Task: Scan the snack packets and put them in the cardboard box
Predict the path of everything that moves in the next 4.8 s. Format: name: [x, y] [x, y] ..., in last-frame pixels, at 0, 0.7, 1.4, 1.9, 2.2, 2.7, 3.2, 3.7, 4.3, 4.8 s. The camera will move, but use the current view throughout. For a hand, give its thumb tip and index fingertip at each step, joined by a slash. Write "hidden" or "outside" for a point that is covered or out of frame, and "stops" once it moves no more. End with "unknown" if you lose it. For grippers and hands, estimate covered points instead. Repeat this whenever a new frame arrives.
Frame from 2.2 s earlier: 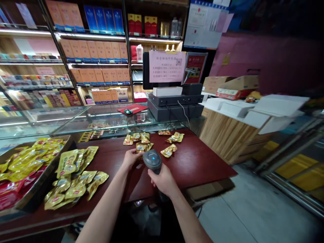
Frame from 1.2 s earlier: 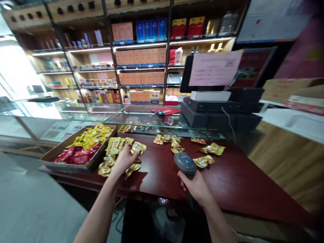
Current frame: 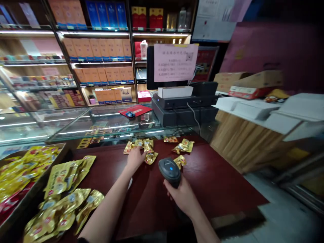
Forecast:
gray handheld barcode scanner: [170, 173] [173, 174] [152, 194] [154, 196] [154, 194] [144, 188] [153, 184] [171, 168] [165, 175] [155, 188]
small gold snack packet: [148, 144] [149, 143] [142, 165] [146, 167] [138, 170] [98, 202] [109, 194] [99, 206] stops
small gold snack packet: [150, 157] [150, 157] [150, 157] [150, 157] [150, 157] [150, 157] [150, 157] [152, 156] [151, 161] [146, 166]
left hand: [146, 151]/[142, 149] [152, 150]/[149, 151] [145, 179]/[145, 172] [147, 182]/[147, 176] [140, 182]/[141, 177] [93, 212]/[93, 198] [108, 192]/[108, 183] [150, 153]/[146, 152] [151, 166]/[148, 164] [147, 177]/[143, 174]
right hand: [165, 180]/[168, 181] [167, 182]/[168, 179] [145, 207]/[147, 201] [148, 209]/[149, 204] [147, 207]/[150, 207] [137, 201]/[142, 201] [147, 195]/[151, 195] [166, 176]/[169, 178] [160, 183]/[162, 185] [151, 198]/[154, 198]

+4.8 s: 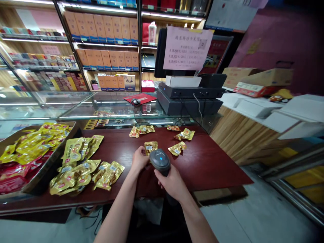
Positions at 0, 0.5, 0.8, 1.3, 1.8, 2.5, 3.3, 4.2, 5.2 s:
gray handheld barcode scanner: [160, 163] [161, 164] [164, 162] [155, 160] [181, 160] [203, 165] [147, 160] [147, 161] [167, 150]
small gold snack packet: [150, 147] [151, 148] [137, 151] [101, 168] [104, 173] [104, 173] [104, 173] hidden hidden
small gold snack packet: [177, 148] [177, 148] [177, 148] [177, 148] [177, 148] [171, 152] [140, 144] [120, 150] [111, 171]
left hand: [152, 156]/[148, 153] [152, 158]/[149, 155] [137, 157]/[134, 155] [99, 167]/[96, 160] [152, 150]/[150, 144] [178, 143]/[179, 143] [144, 153]/[138, 150] [120, 156]/[117, 157] [143, 135]/[141, 131]
right hand: [156, 169]/[158, 170] [156, 171]/[158, 173] [157, 170]/[160, 170] [150, 168]/[153, 169] [175, 166]/[177, 168] [196, 168]/[197, 170] [142, 168]/[144, 167] [140, 171]/[144, 171] [162, 156]/[164, 157]

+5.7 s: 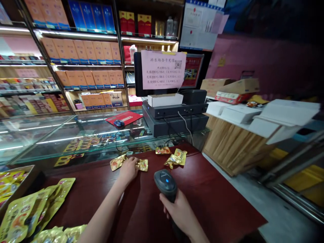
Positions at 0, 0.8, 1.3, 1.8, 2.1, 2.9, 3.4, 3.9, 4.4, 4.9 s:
gray handheld barcode scanner: [166, 185] [162, 193] [152, 193] [147, 195] [149, 192] [129, 203] [138, 197] [169, 189] [171, 190] [173, 193]
small gold snack packet: [142, 165] [144, 172] [141, 168] [139, 171] [140, 170] [77, 227] [96, 222] [102, 220] stops
small gold and orange snack packet: [128, 162] [132, 171] [129, 173] [126, 176] [126, 176] [126, 176] [126, 176] [138, 170] [150, 168] [159, 169]
left hand: [137, 167]/[140, 161] [144, 181]/[140, 179] [145, 182]/[143, 177] [143, 186]/[142, 179] [145, 185]/[144, 180] outside/[71, 222] [87, 233]/[87, 227] [138, 180]/[135, 169] [152, 173]/[153, 170] [162, 181]/[162, 173]
right hand: [160, 194]/[163, 196] [157, 203]/[159, 201] [146, 206]/[148, 202] [141, 206]/[143, 204] [144, 205]/[146, 203] [121, 218]/[128, 215] [130, 211]/[136, 211] [162, 199]/[166, 200] [165, 200]/[168, 200] [167, 205]/[168, 203]

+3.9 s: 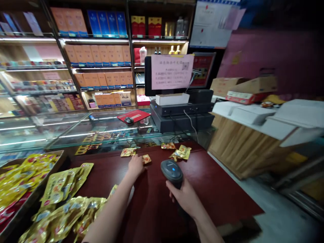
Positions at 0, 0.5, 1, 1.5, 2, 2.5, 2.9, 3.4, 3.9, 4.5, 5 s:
gray handheld barcode scanner: [172, 174] [174, 174] [176, 177] [169, 176] [143, 177] [143, 177] [164, 170] [178, 175] [182, 184] [179, 185] [161, 182]
small gold and orange snack packet: [146, 159] [157, 158] [164, 160] [147, 157] [107, 186] [110, 188] [110, 188] [110, 188] [110, 188] [110, 188] hidden
small gold and orange snack packet: [128, 152] [128, 152] [128, 152] [128, 152] [128, 152] [128, 152] [133, 151] [154, 159] [161, 163] [166, 165] [109, 178]
left hand: [146, 168]/[143, 159] [159, 163]/[159, 161] [167, 169]/[167, 163] [148, 167]/[146, 165] [104, 194]/[104, 183] [105, 188]/[104, 181] [137, 156]/[131, 151] [153, 163]/[153, 159] [164, 165]/[159, 165] [170, 175]/[163, 173] [109, 187]/[105, 183]
right hand: [167, 181]/[170, 183] [169, 182]/[171, 182] [170, 185]/[171, 185] [163, 185]/[166, 185] [138, 188]/[142, 186] [138, 186]/[142, 186] [158, 178]/[161, 178] [173, 182]/[175, 183] [177, 193]/[178, 193] [174, 195]/[175, 194] [155, 192]/[160, 193]

